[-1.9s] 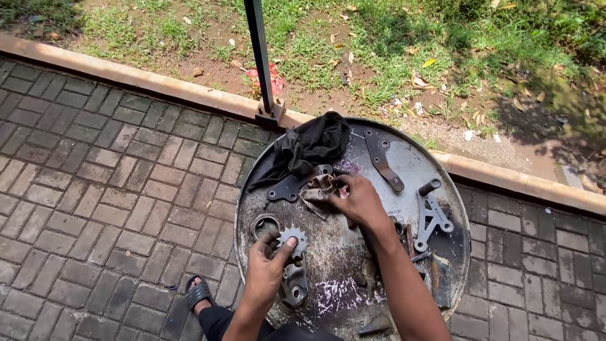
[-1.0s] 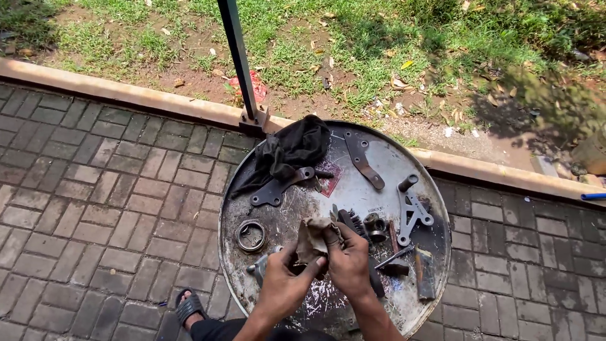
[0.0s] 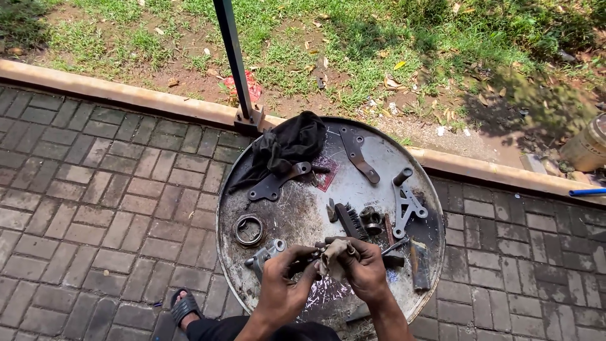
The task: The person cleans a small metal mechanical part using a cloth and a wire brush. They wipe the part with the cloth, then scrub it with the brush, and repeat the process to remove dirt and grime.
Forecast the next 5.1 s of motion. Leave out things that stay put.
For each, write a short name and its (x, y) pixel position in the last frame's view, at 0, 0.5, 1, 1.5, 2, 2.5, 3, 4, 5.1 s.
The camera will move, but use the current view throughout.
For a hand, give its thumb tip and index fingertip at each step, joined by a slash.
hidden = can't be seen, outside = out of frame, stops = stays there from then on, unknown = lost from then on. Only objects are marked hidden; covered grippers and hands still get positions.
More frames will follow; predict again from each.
small metal sprocket: (311, 258) (307, 247) (300, 250) (314, 251) (346, 229) (347, 245) (339, 240) (313, 257) (312, 260)
dirty beige rag: (334, 259) (341, 237) (320, 261) (338, 248) (368, 233) (368, 244) (353, 262) (335, 254) (326, 244)
left hand: (318, 265)/(317, 254) (303, 247)/(300, 241) (303, 245)/(298, 238) (316, 248)/(314, 240) (317, 243)/(299, 207) (361, 281)/(347, 260) (340, 249)/(336, 240) (322, 247)/(322, 249) (310, 242)/(310, 250)
right hand: (339, 252)/(329, 240) (352, 249)/(345, 223) (322, 277)/(316, 246) (350, 253)/(333, 226) (361, 242)/(366, 226) (365, 237)/(350, 232) (350, 256)/(340, 244) (326, 242)/(325, 240) (317, 251)/(317, 242)

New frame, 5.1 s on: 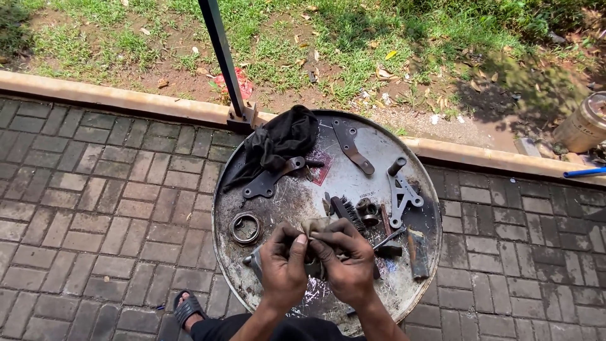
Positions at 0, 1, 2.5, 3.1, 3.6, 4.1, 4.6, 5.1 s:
small metal sprocket: (308, 254) (318, 251) (321, 259) (310, 253) (310, 245) (316, 247) (316, 249) (306, 243)
dirty beige rag: (320, 237) (328, 271) (335, 292) (327, 256) (328, 248) (343, 250) (338, 247) (351, 255)
left hand: (305, 236)/(306, 244) (320, 237)/(319, 243) (322, 238)/(320, 246) (310, 234)/(310, 245) (305, 227)/(306, 235) (311, 227)/(310, 233) (311, 230)/(312, 234) (301, 225)/(301, 235)
right hand: (313, 245)/(312, 236) (320, 251)/(324, 238) (336, 260)/(342, 256) (320, 260)/(323, 250) (341, 242)/(346, 242) (349, 271)/(353, 246) (331, 265)/(329, 255) (371, 254)/(364, 246)

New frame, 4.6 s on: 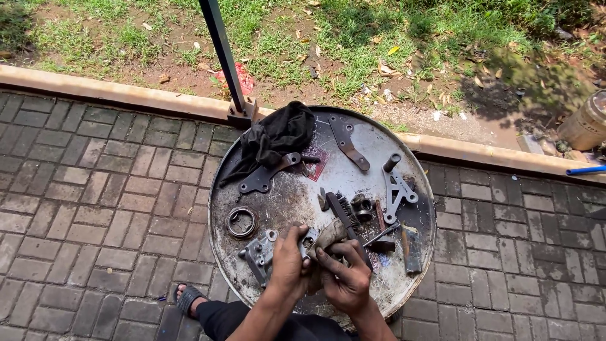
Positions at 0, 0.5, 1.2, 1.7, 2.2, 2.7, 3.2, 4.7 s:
small metal sprocket: (308, 243) (296, 237) (304, 242) (303, 235) (307, 238) (298, 235) (301, 235) (289, 253)
dirty beige rag: (328, 242) (340, 249) (314, 258) (323, 251) (334, 241) (343, 262) (324, 258) (341, 258)
left hand: (303, 225)/(303, 229) (292, 221)/(292, 229) (294, 224)/(295, 228) (292, 218)/(293, 218) (301, 218)/(300, 223) (288, 215)/(288, 217) (293, 219)/(296, 226) (283, 230)/(281, 221)
right hand: (320, 259)/(318, 249) (360, 249)/(353, 241) (311, 265)/(316, 244) (325, 252)/(325, 237) (312, 251)/(309, 245) (329, 254)/(338, 230) (308, 249)/(307, 239) (329, 254)/(327, 245)

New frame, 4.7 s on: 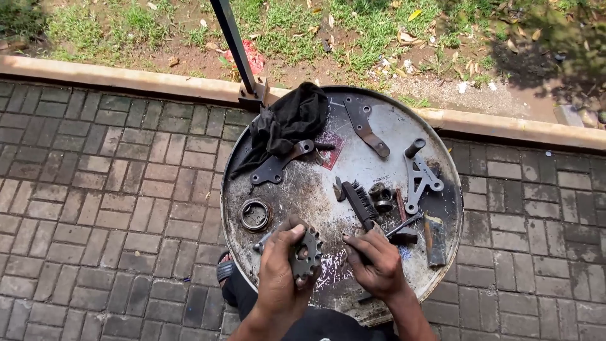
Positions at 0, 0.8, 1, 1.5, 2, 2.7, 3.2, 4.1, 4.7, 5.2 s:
small metal sprocket: (305, 254) (323, 234) (337, 265) (321, 257) (295, 261) (295, 241) (282, 247) (310, 255) (319, 255) (309, 253)
dirty beige rag: (360, 254) (358, 253) (371, 257) (340, 258) (319, 254) (369, 202) (409, 188) stops
dark folded sandpaper piece: (365, 297) (365, 297) (365, 297) (365, 297) (365, 297) (365, 297) (321, 281) (359, 239) (332, 227) (317, 221)
left hand: (298, 230)/(296, 219) (328, 229)/(323, 224) (338, 263)/(326, 250) (315, 263)/(311, 241) (315, 265)/(325, 250) (285, 249)/(286, 233) (272, 242)/(275, 239) (302, 247)/(309, 246) (316, 255)/(317, 247) (320, 253)/(318, 238)
right hand: (348, 250)/(346, 242) (369, 271)/(365, 262) (403, 281)/(396, 270) (343, 277)/(336, 257) (311, 253)/(326, 273) (370, 210)/(390, 194) (325, 300)/(324, 281) (345, 255)/(349, 250) (333, 238)/(329, 237) (322, 235)/(312, 234)

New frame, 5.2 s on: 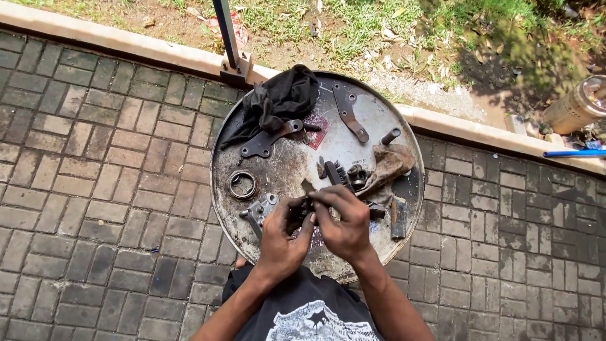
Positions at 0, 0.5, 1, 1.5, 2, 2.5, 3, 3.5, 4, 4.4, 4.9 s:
small metal sprocket: (303, 214) (315, 209) (317, 208) (312, 218) (320, 212) (324, 212) (314, 217) (299, 215) (295, 216) (298, 220) (304, 223)
dark folded sandpaper piece: (310, 189) (324, 190) (329, 193) (316, 204) (328, 188) (344, 182) (364, 206) (356, 215) (344, 221) (315, 227) (314, 231)
left hand: (313, 215)/(312, 202) (324, 225)/(317, 206) (310, 211)/(319, 200) (314, 215)/(322, 205) (315, 218)/(324, 209) (311, 218)/(323, 212) (297, 210)/(306, 213) (292, 215)/(295, 212) (289, 212)/(290, 200) (296, 204)/(301, 207) (301, 203)/(301, 223)
right hand: (316, 200)/(308, 198) (326, 200)/(324, 192) (330, 197)/(328, 196) (319, 210)/(314, 210) (329, 196)/(327, 188) (345, 186)/(346, 181) (366, 218)/(369, 211) (353, 228)/(374, 214) (344, 228)/(348, 236) (317, 229)/(323, 224) (295, 240)/(299, 215)

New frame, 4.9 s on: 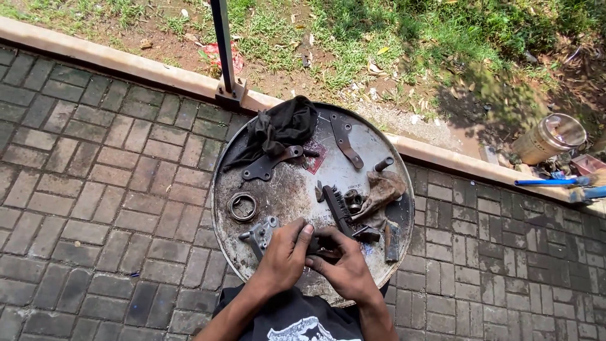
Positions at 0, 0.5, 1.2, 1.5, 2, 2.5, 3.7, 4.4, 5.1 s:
small metal sprocket: (313, 244) (317, 243) (316, 242) (315, 241) (315, 244) (314, 245) (317, 246) (321, 255) (320, 240)
dark folded sandpaper piece: (327, 252) (326, 257) (323, 264) (324, 266) (320, 266) (319, 272) (325, 271) (322, 272) (325, 267)
left hand: (312, 226)/(309, 245) (314, 226)/(308, 241) (314, 225)/(310, 240) (314, 225)/(309, 241) (313, 224)/(307, 243) (310, 223)/(307, 249) (315, 229)/(316, 256) (323, 238)/(323, 257) (310, 218)/(314, 246)
right hand: (304, 262)/(306, 237) (309, 257)/(316, 238) (312, 249)/(317, 241) (311, 253)/(317, 242) (311, 246)/(316, 241) (306, 258)/(314, 246) (314, 258)/(320, 253) (315, 248)/(326, 254) (315, 251)/(324, 245)

